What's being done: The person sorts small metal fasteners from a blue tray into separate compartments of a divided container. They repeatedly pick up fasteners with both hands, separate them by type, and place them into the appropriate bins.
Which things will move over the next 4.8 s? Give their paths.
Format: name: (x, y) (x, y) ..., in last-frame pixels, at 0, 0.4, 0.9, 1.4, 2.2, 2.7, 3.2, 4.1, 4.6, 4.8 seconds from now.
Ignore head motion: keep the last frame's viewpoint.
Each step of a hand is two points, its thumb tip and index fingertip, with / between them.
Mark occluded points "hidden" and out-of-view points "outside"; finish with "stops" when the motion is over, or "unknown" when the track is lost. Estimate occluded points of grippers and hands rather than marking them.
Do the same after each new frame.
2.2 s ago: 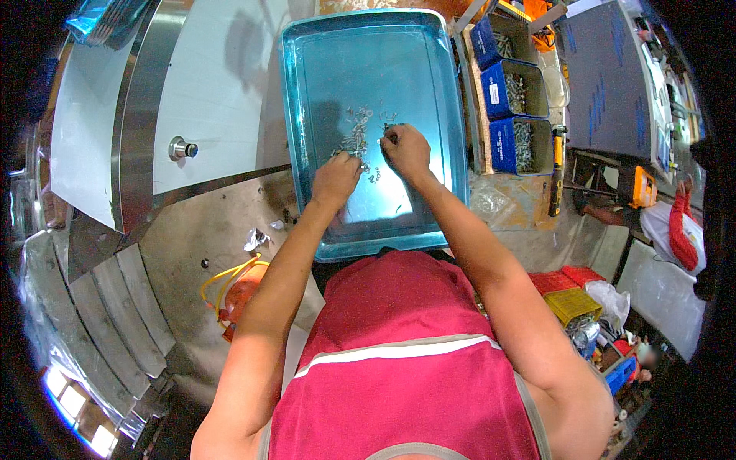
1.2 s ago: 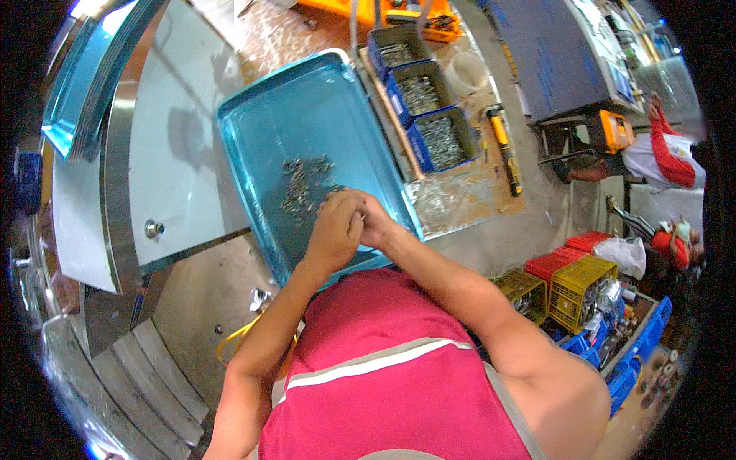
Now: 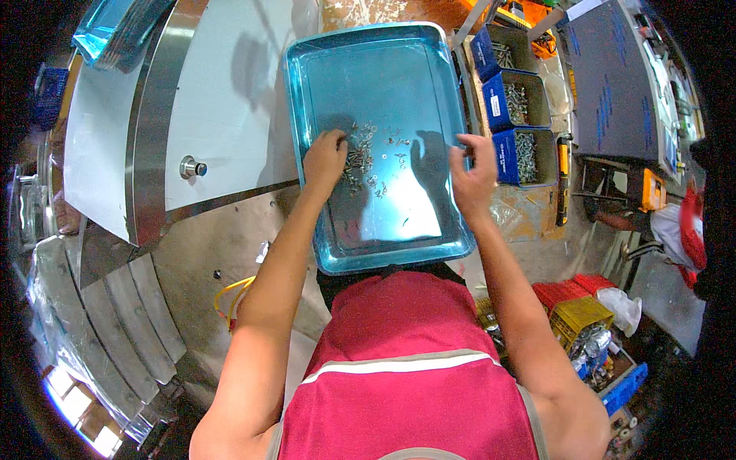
handful of short silver bolts: hidden hidden (378, 126) (393, 123) (385, 124) (396, 125) (403, 129) (421, 131) (409, 134) (409, 140)
bunch of small metal fasteners: hidden hidden hidden hidden hidden (338, 135) (345, 139) (358, 146) (342, 144) (341, 145)
left hand: (344, 144)/(341, 136) (344, 137)/(346, 133) (362, 130)/(350, 127) (357, 137)/(350, 131) (342, 135)/(339, 130) (334, 121)/(342, 125) (365, 128)/(363, 121) (367, 149)/(355, 146) (347, 131)/(346, 135) (342, 131)/(345, 134)
right hand: (457, 148)/(462, 139) (396, 124)/(398, 118) (377, 124)/(376, 118) (388, 116)/(383, 113) (384, 119)/(378, 119) (385, 131)/(389, 123) (402, 119)/(397, 119) (418, 116)/(414, 117) (406, 141)/(406, 131) (404, 146)/(407, 136)

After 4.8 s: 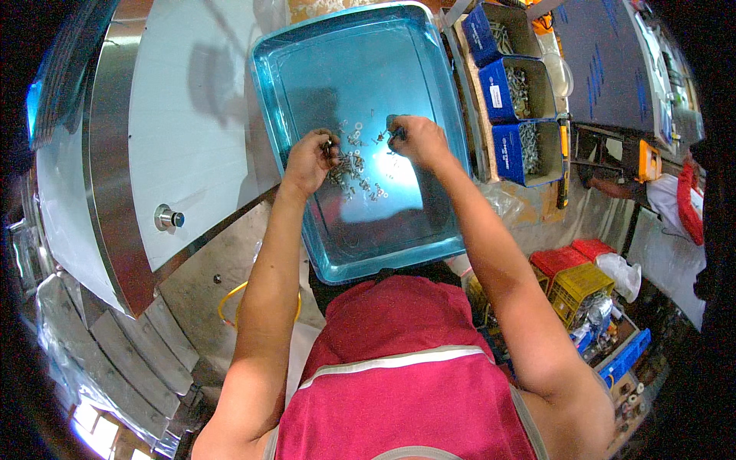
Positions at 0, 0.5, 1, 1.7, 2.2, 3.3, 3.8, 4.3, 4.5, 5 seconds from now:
handful of short silver bolts: (399, 133) (416, 133) (413, 134) (405, 153) (379, 163) hidden hidden hidden (363, 185) (405, 183)
bunch of small metal fasteners: (327, 147) (328, 143) (329, 139) (346, 133) (315, 179) (321, 168) (307, 184) (312, 206) (328, 219) hidden
left hand: (325, 132)/(330, 134) (365, 144)/(359, 139) (343, 135)/(342, 139) (349, 133)/(346, 129) (314, 165)/(322, 166) (336, 166)/(329, 164) (324, 181)/(319, 180) (330, 204)/(321, 199) (344, 220)/(334, 213) (413, 226)/(415, 214)
right hand: (395, 140)/(396, 129) (415, 119)/(408, 125) (410, 124)/(402, 126) (404, 142)/(393, 138) (371, 167)/(370, 158) (347, 154)/(355, 149) (347, 155)/(355, 151) (335, 153)/(344, 154) (355, 169)/(353, 186) (392, 185)/(380, 191)

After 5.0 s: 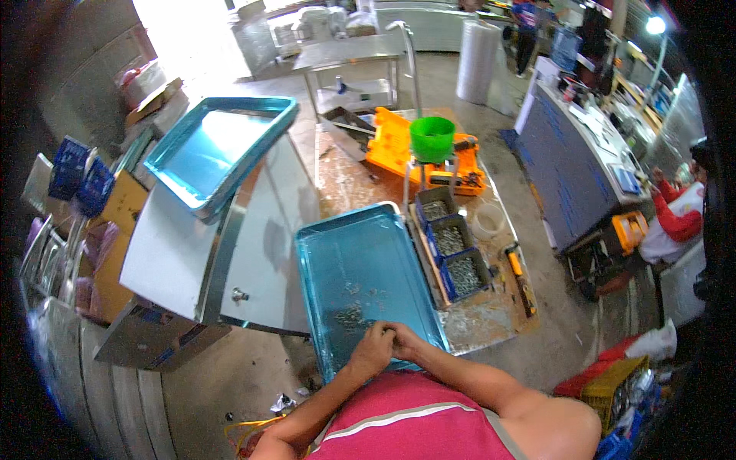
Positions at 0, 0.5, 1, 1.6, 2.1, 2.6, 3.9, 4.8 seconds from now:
handful of short silver bolts: (384, 314) (412, 304) (469, 239) (465, 253) (462, 252) (433, 281) (479, 271) hidden
left hand: (390, 341)/(392, 334) (361, 331)/(359, 321) (340, 346)/(338, 340) (342, 345)/(340, 340) (350, 338)/(348, 333) (423, 288)/(421, 278) (356, 301)/(354, 297) (352, 332)/(348, 331)
right hand: (382, 325)/(373, 328) (408, 289)/(400, 296) (473, 221)/(457, 232) (477, 231)/(454, 242) (470, 244)/(452, 239) (451, 272)/(424, 263) (488, 265)/(473, 258) (364, 324)/(362, 318)

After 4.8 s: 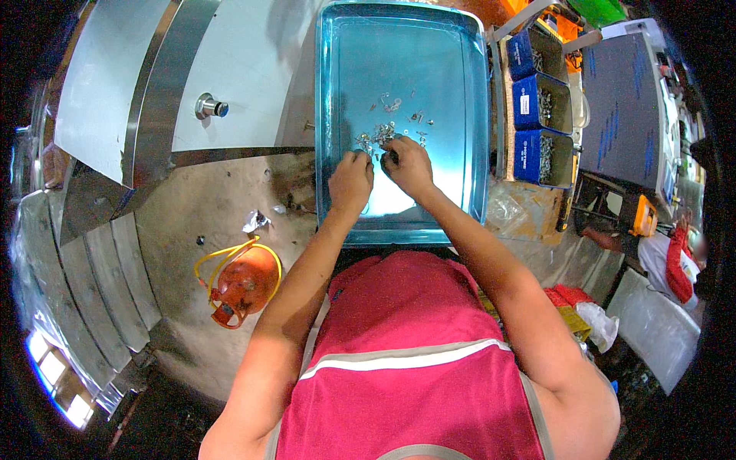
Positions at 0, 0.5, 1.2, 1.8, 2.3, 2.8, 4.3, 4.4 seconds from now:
few small silver screws: (391, 154) (386, 152) (412, 116) (407, 119) (392, 150) (414, 157) (512, 144) (515, 142)
left hand: (370, 166)/(365, 162) (347, 143)/(349, 143) (365, 147)/(355, 142) (354, 145)/(354, 145) (352, 143)/(358, 143) (374, 155)/(364, 150) (366, 160)/(373, 156) (366, 162)/(373, 156)
right hand: (391, 158)/(389, 150) (387, 158)/(389, 153) (402, 118)/(402, 116) (403, 106)/(397, 111) (384, 156)/(388, 148) (411, 145)/(409, 149) (535, 136)/(512, 118) (536, 137)/(516, 118)

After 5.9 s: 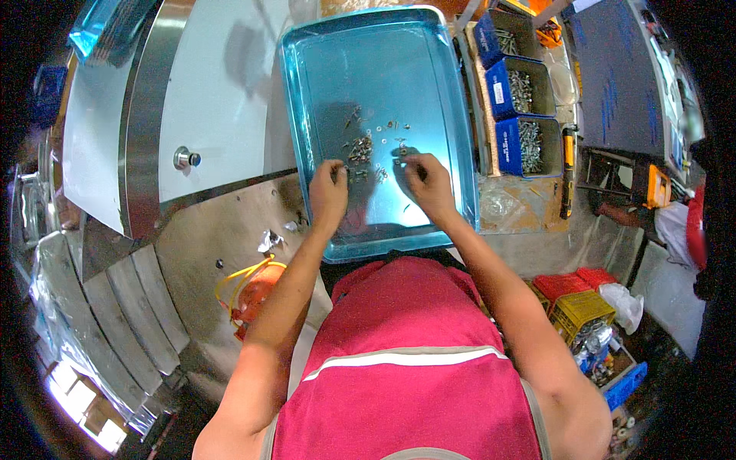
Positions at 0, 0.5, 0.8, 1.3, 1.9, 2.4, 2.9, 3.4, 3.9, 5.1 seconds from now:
handful of small metal screws: hidden hidden (373, 164) (401, 154) (378, 123) (406, 129) (399, 99) (429, 109) (402, 118) (434, 121)
left hand: (344, 169)/(340, 162) (351, 165)/(350, 160) (347, 157)/(343, 155) (350, 153)/(343, 147) (349, 118)/(341, 117) (336, 113)/(341, 119) (360, 107)/(353, 110) (387, 134)/(384, 127) (369, 103)/(376, 108) (389, 131)/(377, 125)
right hand: (407, 170)/(406, 160) (368, 164)/(372, 158) (370, 166)/(371, 159) (396, 150)/(392, 146) (376, 125)/(376, 116) (412, 110)/(408, 117) (385, 103)/(396, 107) (432, 92)/(425, 104) (402, 119)/(393, 113) (435, 102)/(421, 109)

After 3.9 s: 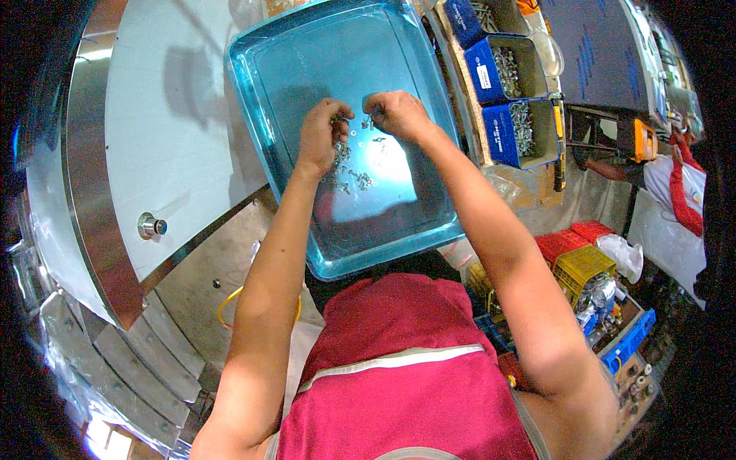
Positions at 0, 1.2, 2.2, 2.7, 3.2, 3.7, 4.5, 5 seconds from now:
handful of small metal screws: (376, 113) (412, 112) (399, 113) (418, 128) (541, 104) hidden hidden hidden
thin silver fastener: hidden hidden hidden (371, 141) (441, 76) hidden hidden hidden
left hand: (338, 105)/(346, 109) (364, 129)/(350, 125) (349, 127)/(352, 127) (374, 144)/(368, 136) (439, 81)/(430, 78) unknown
right hand: (376, 115)/(366, 109) (410, 91)/(396, 101) (390, 119)/(388, 115) (418, 113)/(411, 116) (541, 96)/(533, 84) (536, 122)/(538, 114) (406, 162)/(405, 149) (382, 143)/(381, 139)

